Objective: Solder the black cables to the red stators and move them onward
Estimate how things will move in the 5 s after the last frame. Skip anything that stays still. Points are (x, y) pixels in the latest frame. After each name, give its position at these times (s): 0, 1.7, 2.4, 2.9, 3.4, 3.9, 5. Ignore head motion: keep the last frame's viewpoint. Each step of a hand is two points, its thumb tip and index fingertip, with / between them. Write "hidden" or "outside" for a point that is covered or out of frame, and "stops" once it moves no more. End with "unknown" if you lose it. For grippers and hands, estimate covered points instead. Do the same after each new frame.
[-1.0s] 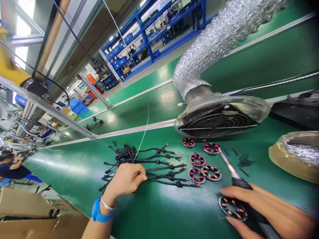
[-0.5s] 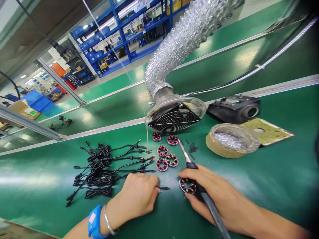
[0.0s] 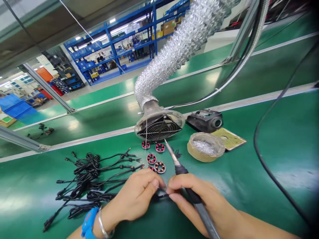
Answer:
soldering iron: (192, 194) (177, 201) (180, 197) (186, 194) (185, 198) (226, 202) (222, 208)
bundled black cable: (84, 210) (87, 205) (90, 203) (93, 200) (94, 198) (92, 202) (96, 200)
thin silver solder wire: (146, 136) (124, 128) (121, 130) (116, 129) (117, 127) (116, 127) (116, 130)
left hand: (162, 183)/(164, 196) (159, 193)/(159, 202) (161, 193)/(164, 203) (160, 194)/(162, 202) (163, 186)/(160, 198) stops
right hand: (176, 192)/(170, 191) (168, 195)/(159, 197) (170, 192)/(161, 191) (171, 190)/(162, 186) (170, 189)/(161, 185) (200, 196)/(187, 183) (200, 201)/(192, 200)

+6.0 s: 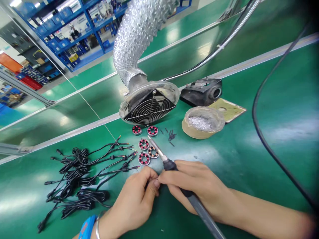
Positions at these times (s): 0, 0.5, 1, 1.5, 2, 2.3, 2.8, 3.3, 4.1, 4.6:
soldering iron: (187, 193) (185, 195) (185, 181) (182, 177) (229, 197) (225, 196) (230, 196) (204, 181) (185, 187) (182, 175)
ring stator with copper coils: (170, 175) (170, 176) (169, 176) (169, 171) (169, 168) (169, 168) (169, 168) (168, 169) (165, 168) (164, 168)
thin silver solder wire: (97, 117) (91, 118) (92, 119) (91, 118) stops
left hand: (158, 179)/(158, 189) (162, 176)/(159, 187) (158, 174)/(154, 184) (157, 170)/(154, 181) (157, 171)/(155, 183) (157, 170)/(155, 183) (158, 171)/(155, 183) (157, 170)/(155, 184) (161, 172)/(157, 188) (156, 170)/(153, 183)
right hand: (169, 179)/(161, 186) (170, 184)/(161, 189) (172, 179)/(163, 177) (169, 169)/(159, 166) (202, 188)/(184, 180) (201, 186)/(184, 182) (203, 186)/(186, 183) (180, 171)/(167, 165) (172, 180)/(163, 183) (167, 170)/(158, 165)

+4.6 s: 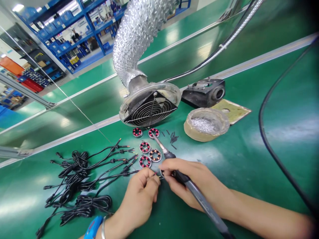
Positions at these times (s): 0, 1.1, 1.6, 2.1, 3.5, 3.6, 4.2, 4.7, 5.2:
soldering iron: (185, 181) (232, 201) (245, 206) (259, 171) (179, 193) (179, 195) (171, 172) (175, 181) (179, 180)
ring stator with copper coils: (166, 173) (168, 172) (168, 172) (168, 172) (163, 197) (164, 202) (199, 220) stops
ring stator with copper coils: (155, 155) (155, 155) (155, 155) (155, 155) (155, 155) (155, 155) (155, 156) (162, 179) (165, 178)
thin silver solder wire: (89, 119) (91, 121) (88, 120) (93, 121) (104, 115) (98, 117) (114, 115) (114, 116) (99, 116)
left hand: (158, 175)/(155, 188) (159, 175)/(156, 188) (160, 174)/(156, 188) (159, 174)/(155, 189) (171, 220)/(169, 199) (164, 233)/(172, 204) (139, 170)/(148, 167) (155, 175)/(159, 173) (147, 174)/(146, 185)
right hand: (170, 175)/(160, 170) (206, 191)/(191, 188) (214, 194)/(200, 191) (235, 164)/(224, 147) (170, 183)/(160, 187) (173, 185)/(161, 189) (159, 161)/(152, 155) (171, 183)/(156, 171) (173, 180)/(160, 175)

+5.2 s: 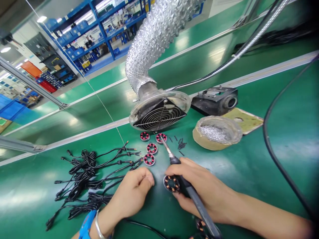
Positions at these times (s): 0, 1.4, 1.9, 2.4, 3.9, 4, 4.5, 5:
bundled black cable: (101, 200) (101, 200) (101, 200) (91, 195) (112, 200) stops
thin silver solder wire: (111, 118) (103, 119) (123, 124) (124, 127) (115, 119) (110, 120) (117, 121) (117, 121)
left hand: (155, 178)/(153, 188) (166, 192)/(159, 199) (145, 202)/(150, 209) (130, 177)/(131, 173) (155, 181)/(157, 192) (156, 183)/(159, 193) (162, 184)/(162, 195) (160, 183)/(161, 195)

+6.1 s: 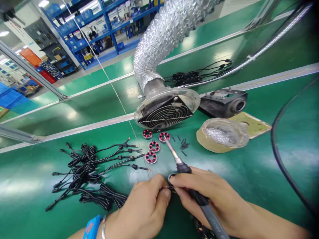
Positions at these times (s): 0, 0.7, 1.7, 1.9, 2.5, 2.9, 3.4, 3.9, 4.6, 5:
soldering iron: (198, 197) (195, 193) (230, 190) (232, 189) (229, 189) (228, 190) (226, 195) (235, 203) (193, 192) (195, 183)
thin silver solder wire: (128, 119) (126, 120) (112, 119) (113, 119) (116, 120) (115, 120) (115, 120) (114, 120) (116, 118) (113, 119)
left hand: (168, 190)/(168, 198) (166, 188)/(169, 196) (158, 174)/(156, 184) (159, 174)/(157, 184) (160, 174)/(157, 184) (160, 173)/(158, 183) (160, 174)/(157, 184) (161, 175)/(158, 185) (163, 178)/(162, 189) (165, 176)/(160, 186)
right hand: (183, 187)/(172, 184) (177, 186)/(169, 181) (201, 185)/(188, 177) (202, 183)/(194, 179) (203, 183)/(194, 180) (203, 184)/(194, 182) (203, 189)/(192, 187) (208, 196)/(193, 187) (174, 180)/(165, 181) (177, 182)/(167, 173)

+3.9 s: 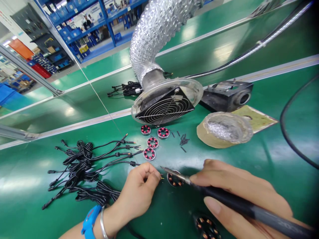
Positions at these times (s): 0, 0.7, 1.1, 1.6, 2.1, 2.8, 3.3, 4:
soldering iron: (239, 204) (193, 191) (195, 181) (188, 185) (245, 208) (240, 210) (218, 205) (195, 201)
left hand: (159, 172)/(156, 182) (161, 176)/(160, 187) (163, 174)/(159, 184) (162, 172)/(155, 182) (161, 175)/(156, 183) (161, 175)/(156, 184) (164, 173)/(156, 183) (162, 178)/(162, 188)
right hand: (209, 195)/(194, 186) (173, 178)/(163, 179) (175, 179)/(166, 171) (173, 176)/(161, 173) (214, 199)/(196, 192) (212, 200)/(196, 196) unknown

